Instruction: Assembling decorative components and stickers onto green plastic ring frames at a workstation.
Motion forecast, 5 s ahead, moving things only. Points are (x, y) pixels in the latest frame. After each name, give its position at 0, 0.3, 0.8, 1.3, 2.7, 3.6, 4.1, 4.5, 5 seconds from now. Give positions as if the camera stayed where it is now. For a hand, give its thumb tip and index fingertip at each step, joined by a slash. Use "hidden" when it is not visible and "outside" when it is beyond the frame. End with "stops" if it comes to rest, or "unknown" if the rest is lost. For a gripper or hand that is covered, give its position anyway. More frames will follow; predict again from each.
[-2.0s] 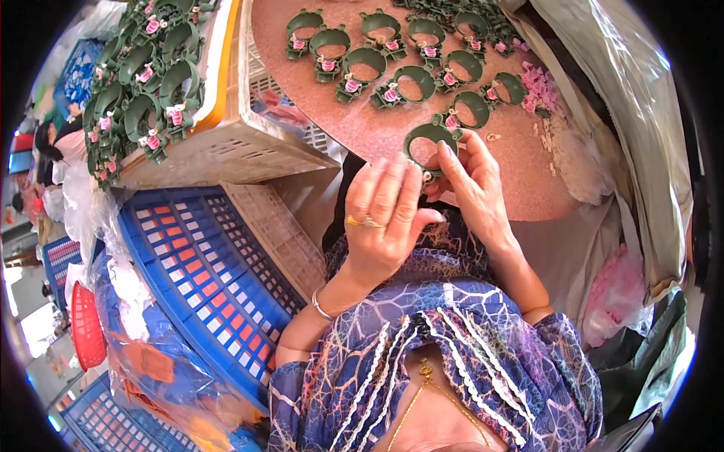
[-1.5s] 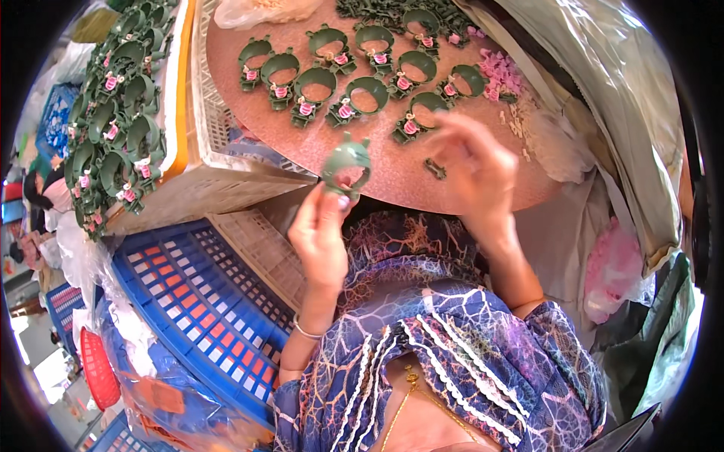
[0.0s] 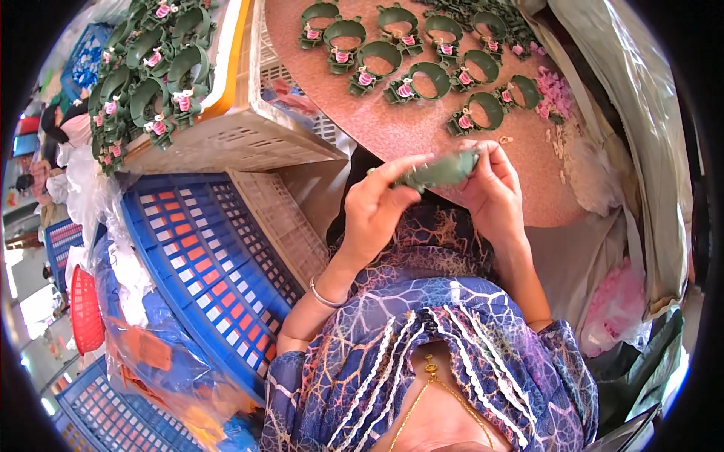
green ring frame with pink rose: (437, 172) (453, 203) (433, 178) (432, 179) (440, 154) (415, 145) (426, 155) (418, 160) (384, 143)
small green plastic limb piece: hidden hidden hidden hidden hidden (433, 187) (446, 188) (434, 184) (408, 157)
left hand: (415, 185)/(420, 165) (426, 219)/(441, 202) (420, 207)/(424, 182) (401, 176)/(427, 161) (450, 212)/(418, 150) (384, 165)/(411, 155) (403, 181)/(412, 158) (402, 189)/(403, 161) (361, 164)/(378, 147)
right hand: (487, 158)/(472, 153) (485, 154)/(476, 156) (449, 174)/(449, 151) (446, 159)/(446, 127) (466, 136)/(457, 148) (432, 201)/(445, 184) (429, 198)/(449, 179) (421, 193)/(444, 175) (547, 104)/(547, 94)

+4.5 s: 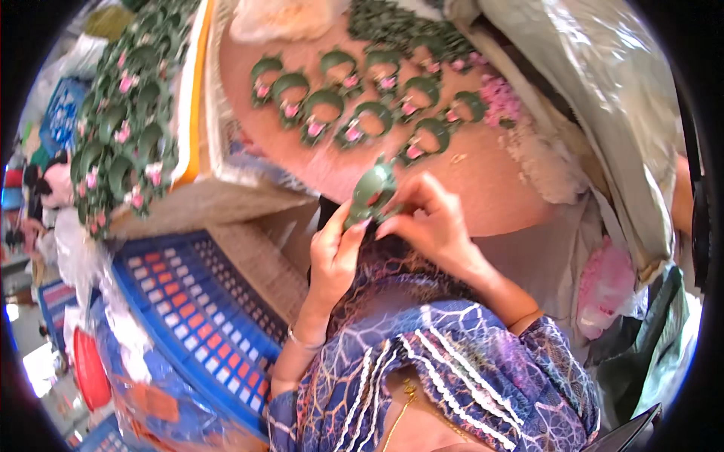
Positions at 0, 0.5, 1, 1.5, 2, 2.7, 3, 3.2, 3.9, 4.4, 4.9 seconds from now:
green ring frame with pink rose: (372, 192) (340, 182) (350, 186) (362, 181) (372, 190) (383, 200) (387, 197) (383, 192) (369, 183) (369, 179) (359, 182)
small green plastic limb piece: (390, 211) (362, 191) (368, 200) (384, 190) hidden hidden hidden hidden hidden hidden (371, 193)
small green plastic limb piece: (508, 123) (506, 124) (504, 125) (452, 153) (447, 154) (439, 156) (434, 158) (446, 186) (424, 209) (403, 224) (416, 197)
left hand: (362, 222)/(359, 195) (321, 206)/(336, 186) (327, 209)/(344, 192) (336, 202)/(358, 191) (351, 209)/(369, 193) (376, 222)/(372, 195) (378, 231)/(373, 189) (369, 222)/(362, 186) (352, 217)/(340, 183) (351, 218)/(342, 192) (345, 206)/(338, 181)
right hand: (380, 221)/(399, 200) (490, 107)/(488, 97) (506, 127)/(502, 119) (477, 142)/(454, 138) (382, 221)/(380, 210) (385, 214)/(385, 199) (448, 145)/(440, 149) (412, 192)/(420, 186) (386, 203)/(392, 194) (366, 213)/(375, 205) (413, 181)/(403, 174)

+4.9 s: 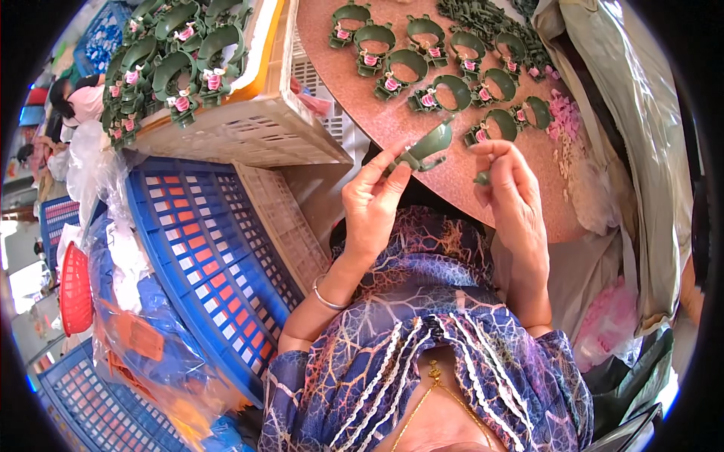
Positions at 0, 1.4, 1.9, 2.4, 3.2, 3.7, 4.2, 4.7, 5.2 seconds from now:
green ring frame with pink rose: (425, 148) (434, 186) (431, 172) (431, 174) (440, 168) (444, 168) (433, 188) (439, 169) outside
small green plastic limb piece: (434, 163) (443, 199) (444, 185) (444, 186) hidden hidden hidden hidden hidden
left hand: (406, 168)/(403, 142) (401, 177)/(417, 191) (418, 172)/(407, 192) (425, 200)/(414, 164) (435, 194)/(424, 162) (439, 192)/(429, 163) (436, 194)/(426, 174) (437, 189)/(418, 152) (198, 24)/(237, 30)
right hand: (484, 161)/(474, 151) (451, 173)/(456, 167) (451, 162)/(452, 155) (452, 166)/(452, 156) (443, 171)/(447, 161) (442, 164)/(444, 151) (407, 149)/(375, 107) (460, 102)/(463, 65) (524, 134)/(529, 120)

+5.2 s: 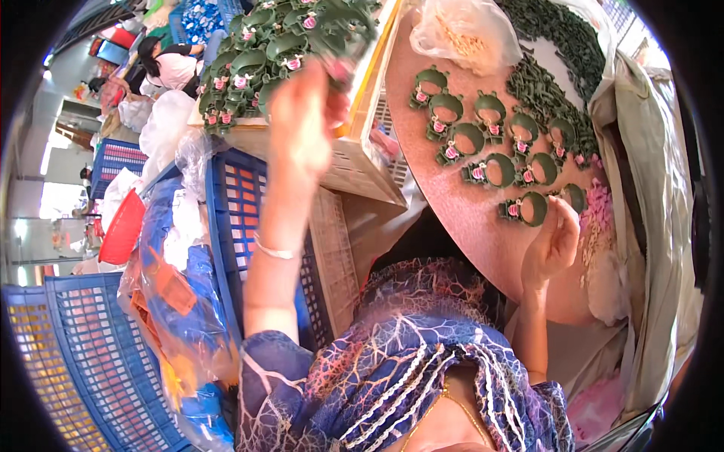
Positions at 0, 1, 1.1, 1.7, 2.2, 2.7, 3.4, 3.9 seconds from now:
green ring frame with pink rose: (526, 209) (526, 209) (526, 209) (510, 213) (498, 216) (508, 226) (500, 223) (501, 226)
tiny beige plastic piece: (544, 236) (544, 236) (544, 236) (544, 236) (527, 244) hidden hidden hidden
left hand: (310, 61)/(340, 75) outside (449, 105)/(448, 82) (491, 242)/(497, 214) (481, 244)/(479, 221) (482, 251)/(485, 234) (485, 258)/(481, 237) (491, 258)/(488, 238)
right hand: (553, 212)/(559, 200) (552, 246)/(555, 238) (552, 248)/(557, 239) (550, 249)/(555, 238) (526, 250)/(528, 237) (499, 250)/(506, 245) (500, 251)/(503, 245) (516, 248)/(518, 245)

